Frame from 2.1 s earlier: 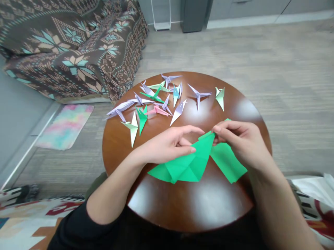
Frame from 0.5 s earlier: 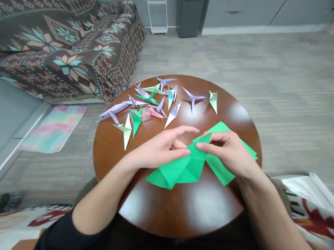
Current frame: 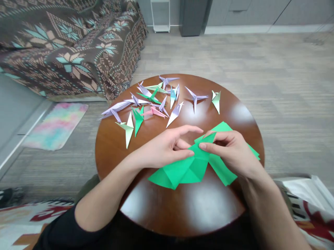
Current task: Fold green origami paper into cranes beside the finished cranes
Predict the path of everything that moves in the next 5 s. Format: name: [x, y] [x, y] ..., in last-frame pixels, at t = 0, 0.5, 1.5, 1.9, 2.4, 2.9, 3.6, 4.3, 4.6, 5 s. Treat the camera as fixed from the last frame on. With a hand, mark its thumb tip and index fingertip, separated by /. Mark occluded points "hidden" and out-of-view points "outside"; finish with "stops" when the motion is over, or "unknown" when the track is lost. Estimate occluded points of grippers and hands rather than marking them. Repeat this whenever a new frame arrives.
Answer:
partly folded green origami paper: [186, 167] [185, 163] [200, 179] [202, 180] [204, 181] [204, 182] [202, 178] [202, 179] [202, 177] [201, 175]
left hand: [199, 156]/[205, 136] [195, 154]/[201, 135] [203, 145]/[194, 146] [203, 150]/[194, 144] [201, 147]/[192, 145] [202, 147]/[192, 145] [201, 147]/[192, 143] [198, 148]/[190, 143] [198, 144]/[189, 141] [202, 150]/[190, 149]
right hand: [199, 146]/[201, 152] [197, 144]/[202, 152] [188, 156]/[202, 160] [189, 156]/[201, 160] [189, 155]/[201, 161] [189, 156]/[200, 161] [188, 154]/[200, 161] [188, 155]/[199, 162] [188, 156]/[196, 161] [188, 155]/[193, 161]

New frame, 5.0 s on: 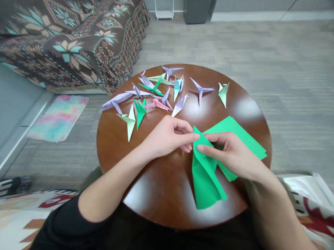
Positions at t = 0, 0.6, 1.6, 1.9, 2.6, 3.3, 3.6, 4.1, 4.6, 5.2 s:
left hand: [208, 144]/[195, 143] [200, 131]/[195, 131] [205, 147]/[197, 146] [203, 145]/[198, 146] [194, 150]/[195, 149] [188, 143]/[189, 143] [185, 140]/[186, 140] [198, 148]/[195, 148] [206, 149]/[198, 148] [208, 149]/[197, 147]
right hand: [193, 149]/[198, 156] [193, 149]/[202, 156] [194, 152]/[196, 154] [195, 151]/[196, 152] [194, 156]/[201, 162] [195, 157]/[202, 162] [197, 156]/[199, 162] [196, 153]/[199, 157] [202, 149]/[204, 152] [205, 150]/[206, 154]

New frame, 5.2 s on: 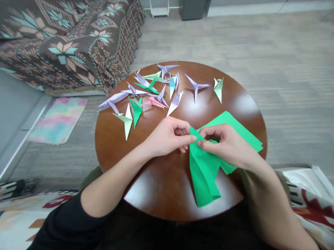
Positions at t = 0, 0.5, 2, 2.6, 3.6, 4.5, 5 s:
partly folded green origami paper: [204, 167] [194, 163] [196, 138] [195, 139] [184, 126] [188, 133] [211, 135]
left hand: [202, 144]/[191, 142] [199, 139]/[188, 139] [189, 119]/[190, 126] [195, 127]/[204, 120] [179, 113]/[193, 111] [181, 109]/[195, 116] [196, 132]/[192, 120]
right hand: [200, 146]/[200, 149] [199, 152]/[202, 157] [198, 129]/[200, 133] [202, 151]/[192, 138] [191, 145]/[183, 133] [198, 132]/[196, 135] [226, 130]/[225, 135]

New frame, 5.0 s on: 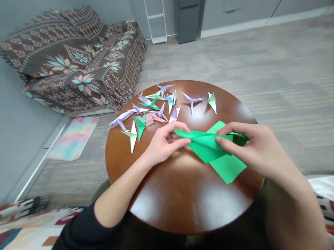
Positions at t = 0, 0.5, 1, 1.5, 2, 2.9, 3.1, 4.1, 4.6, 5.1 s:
partly folded green origami paper: [206, 144] [207, 156] [205, 153] [204, 157] [205, 156] [207, 157] [207, 156] [203, 160] stops
left hand: [192, 143]/[188, 132] [196, 145]/[191, 145] [185, 129]/[184, 128] [195, 142]/[190, 144] [194, 140]/[187, 142] [191, 141]/[188, 139] [192, 141]/[186, 141] [197, 153]/[187, 151] [198, 153]/[186, 151] [190, 142]/[182, 143]
right hand: [219, 139]/[219, 144] [208, 149]/[210, 157] [209, 147]/[214, 154] [206, 147]/[211, 154] [207, 145]/[209, 154] [211, 151]/[215, 159] [211, 151]/[214, 159] [204, 150]/[207, 160] [200, 151]/[204, 159] [202, 150]/[207, 161]

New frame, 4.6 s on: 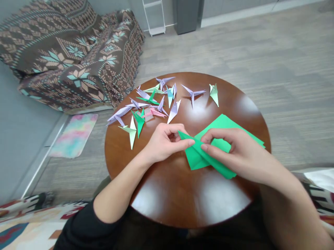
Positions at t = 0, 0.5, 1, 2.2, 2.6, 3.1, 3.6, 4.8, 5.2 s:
partly folded green origami paper: [204, 154] [206, 154] [207, 153] [207, 155] [205, 153] [203, 153] [202, 153] [201, 158] [206, 162]
left hand: [200, 148]/[187, 146] [191, 136]/[182, 138] [187, 134]/[185, 134] [199, 146]/[188, 146] [193, 141]/[181, 143] [198, 150]/[190, 141] [200, 150]/[192, 121] [196, 150]/[189, 113] [187, 144]/[183, 109]
right hand: [202, 145]/[206, 154] [204, 145]/[210, 156] [206, 145]/[213, 156] [203, 147]/[207, 156] [204, 147]/[208, 154] [206, 147]/[208, 156] [203, 143]/[205, 152] [202, 152]/[201, 155] [207, 156]/[210, 159]

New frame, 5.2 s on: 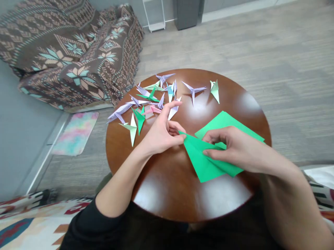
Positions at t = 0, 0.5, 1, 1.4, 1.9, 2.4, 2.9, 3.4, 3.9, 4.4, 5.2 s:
partly folded green origami paper: [207, 158] [211, 157] [203, 154] [203, 152] [209, 148] [196, 136] [197, 124] [198, 126] [195, 128] [199, 139] [199, 157]
left hand: [188, 140]/[183, 106] [178, 122]/[176, 104] [199, 150]/[192, 146] [179, 123]/[176, 129] [194, 129]/[187, 133] [193, 129]/[195, 122] [195, 135]/[198, 114] [186, 125]/[196, 119] [191, 133]/[193, 114] [189, 129]/[194, 125] [195, 131]/[185, 134]
right hand: [208, 153]/[210, 155] [210, 151]/[213, 154] [201, 148]/[201, 150] [199, 145]/[202, 148] [202, 130]/[196, 135] [198, 136]/[194, 137] [196, 131]/[195, 133] [199, 130]/[193, 129] [197, 129]/[195, 132] [196, 131]/[200, 138] [191, 141]/[194, 146]

